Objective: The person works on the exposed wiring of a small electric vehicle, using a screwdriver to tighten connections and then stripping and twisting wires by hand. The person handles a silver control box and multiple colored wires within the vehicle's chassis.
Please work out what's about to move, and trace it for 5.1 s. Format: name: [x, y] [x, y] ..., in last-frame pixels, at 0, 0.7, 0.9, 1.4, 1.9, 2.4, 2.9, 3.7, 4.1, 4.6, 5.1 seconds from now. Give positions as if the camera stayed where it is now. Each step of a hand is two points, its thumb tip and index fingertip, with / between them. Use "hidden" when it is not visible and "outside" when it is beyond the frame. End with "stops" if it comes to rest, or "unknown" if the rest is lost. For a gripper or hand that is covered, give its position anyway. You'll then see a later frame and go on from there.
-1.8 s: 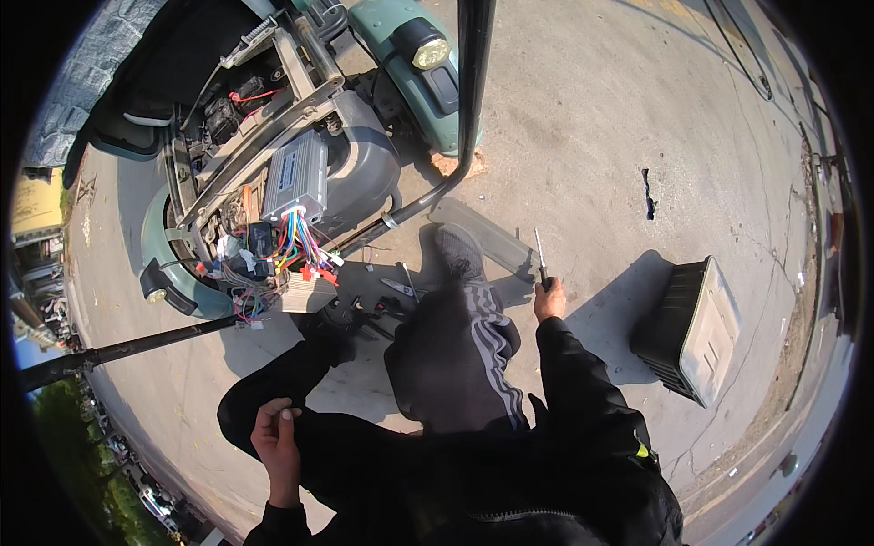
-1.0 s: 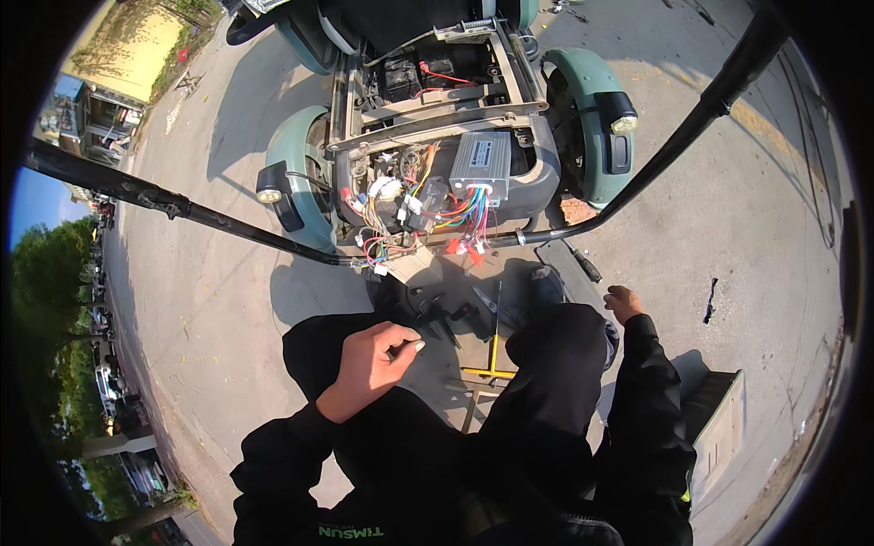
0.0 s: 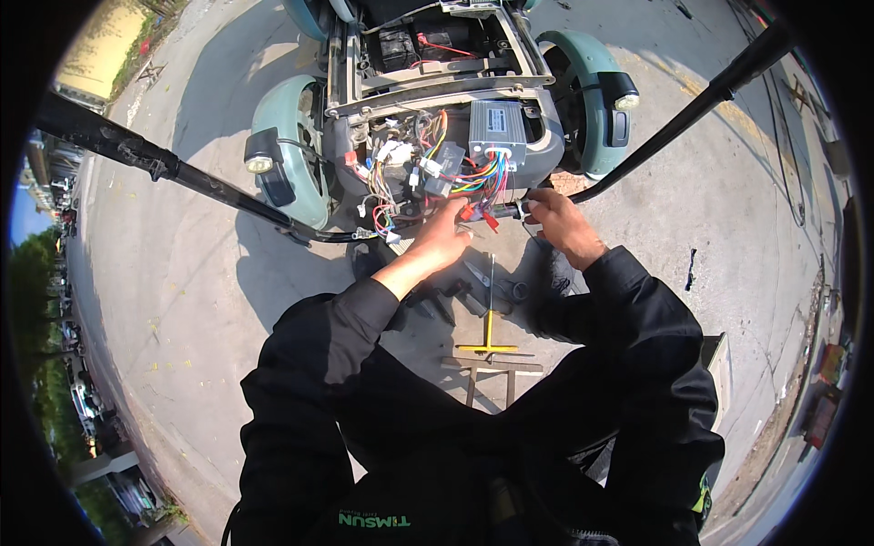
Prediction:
bundle of colored controller wires with connectors: [485, 188] [494, 188] [490, 188] [490, 190] [496, 186] [496, 191] [494, 186] [497, 186] [496, 177] [529, 163] [497, 155]
left hand: [467, 233]/[459, 198] [499, 200]/[501, 207] [478, 204]/[485, 207] [456, 197]/[465, 211] [489, 203]/[487, 205] [485, 212]/[481, 210] [468, 194]/[477, 209] [476, 204]/[484, 204] [484, 220]/[476, 201] [522, 200]/[540, 188] [488, 130]/[491, 118]
right hand: [529, 204]/[527, 197] [508, 205]/[499, 201] [529, 195]/[522, 185] [521, 209]/[511, 211] [524, 209]/[516, 203] [512, 225]/[511, 210] [528, 208]/[526, 192] [545, 197]/[534, 195] [560, 179]/[543, 186] [551, 144]/[538, 135] [530, 123]/[519, 117]

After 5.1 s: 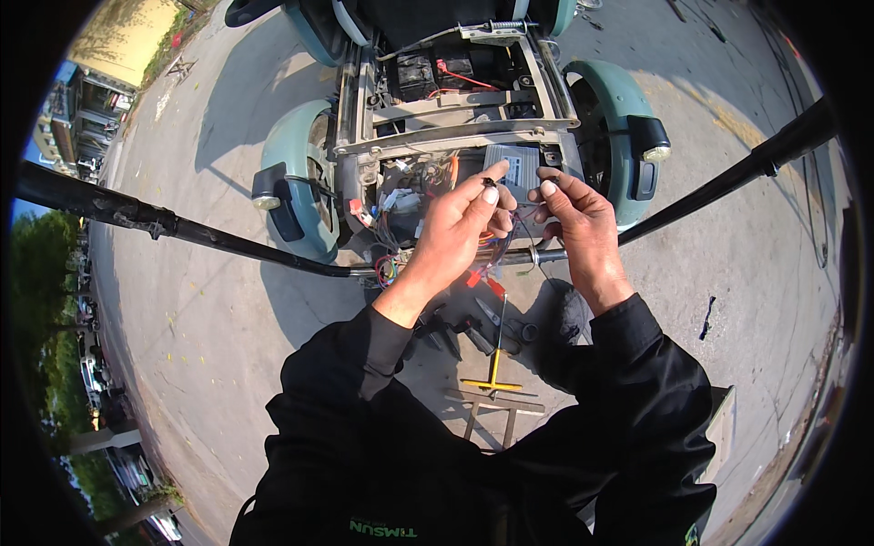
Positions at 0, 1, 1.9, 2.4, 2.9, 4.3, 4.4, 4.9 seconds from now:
left hand: [497, 192]/[505, 172] [498, 215]/[508, 196] [502, 231]/[515, 210] [510, 224]/[515, 214] [510, 226]/[512, 215] [506, 235]/[511, 224] stops
right hand: [546, 182]/[536, 170] [525, 217]/[514, 213] [521, 226]/[514, 220] [528, 222]/[526, 225] [527, 223]/[526, 226] [526, 234]/[527, 229] stops

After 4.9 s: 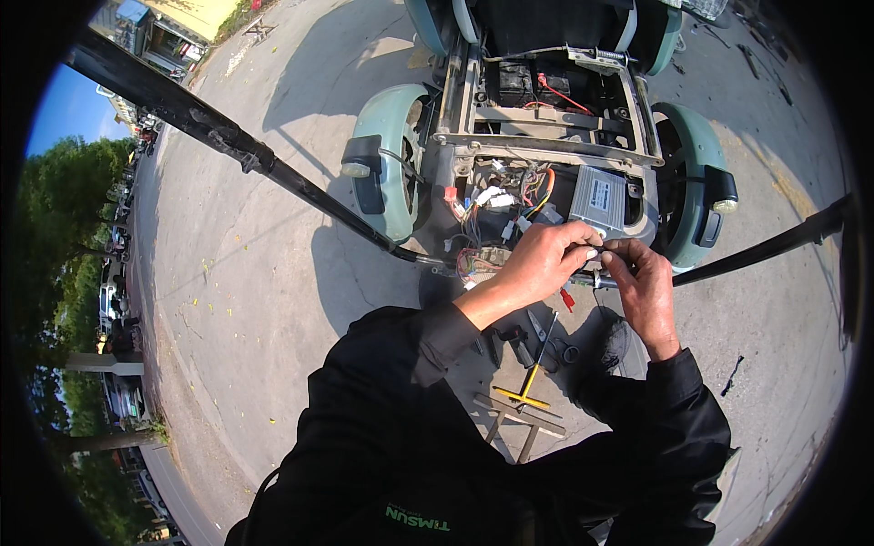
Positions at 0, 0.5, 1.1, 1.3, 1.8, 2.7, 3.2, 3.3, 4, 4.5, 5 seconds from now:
left hand: [589, 253]/[592, 241] [590, 253]/[593, 243] [594, 258]/[593, 242] [594, 257]/[593, 241] [594, 259]/[592, 244] [594, 265]/[591, 253] [593, 267]/[590, 252] [592, 265]/[589, 251] [592, 264]/[591, 250] [589, 268]/[592, 252] [578, 274]/[588, 257]
right hand: [604, 255]/[607, 249] [605, 256]/[607, 250] [604, 258]/[607, 252] [604, 257]/[606, 251] [605, 258]/[606, 254] [605, 267]/[606, 264] [604, 266]/[603, 267] [603, 265]/[602, 264] [605, 266]/[606, 260] [604, 274]/[603, 266] [618, 278]/[609, 254]

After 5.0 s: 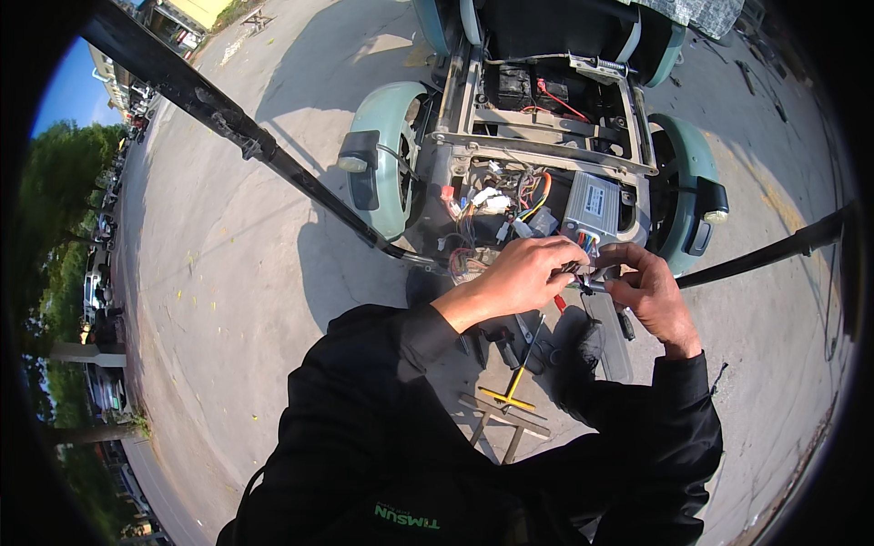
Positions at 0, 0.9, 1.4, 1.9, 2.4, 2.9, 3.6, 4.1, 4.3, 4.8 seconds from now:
wheel with black tire and silver rim: [412, 136] [412, 136] [412, 136] [412, 136] [412, 136] [422, 158] [415, 160] [411, 161] [403, 142] [403, 142]
left hand: [571, 277]/[582, 261] [346, 206]/[315, 202] [398, 201]/[355, 177] [393, 202]/[354, 180] [356, 220]/[355, 212] [415, 203]/[427, 198] [392, 219]/[409, 219] [380, 223]/[411, 217] [317, 228]/[347, 212] [118, 260]/[150, 224]
right hand: [610, 281]/[602, 259] [407, 156]/[453, 112] [329, 147]/[376, 117] [335, 149]/[378, 122] [334, 152]/[375, 128] [317, 158]/[358, 138] [317, 158]/[362, 137] [322, 158]/[357, 139] [316, 161]/[355, 140] [380, 129]/[399, 113]

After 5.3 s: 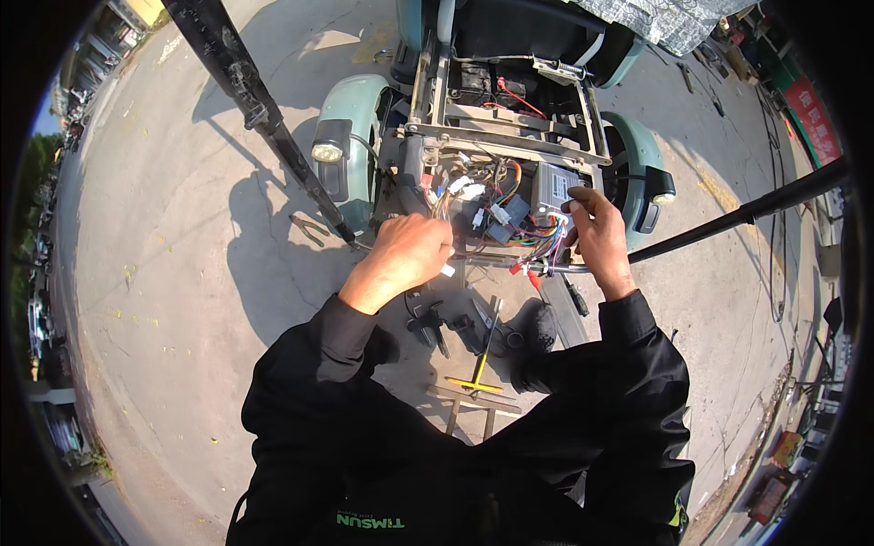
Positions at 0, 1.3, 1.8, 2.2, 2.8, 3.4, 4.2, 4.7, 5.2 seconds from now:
left hand: [445, 245]/[436, 244] [532, 244]/[537, 234] stops
right hand: [573, 206]/[569, 195] [560, 251]/[564, 229] [558, 240]/[554, 238] [559, 242]/[555, 239] stops

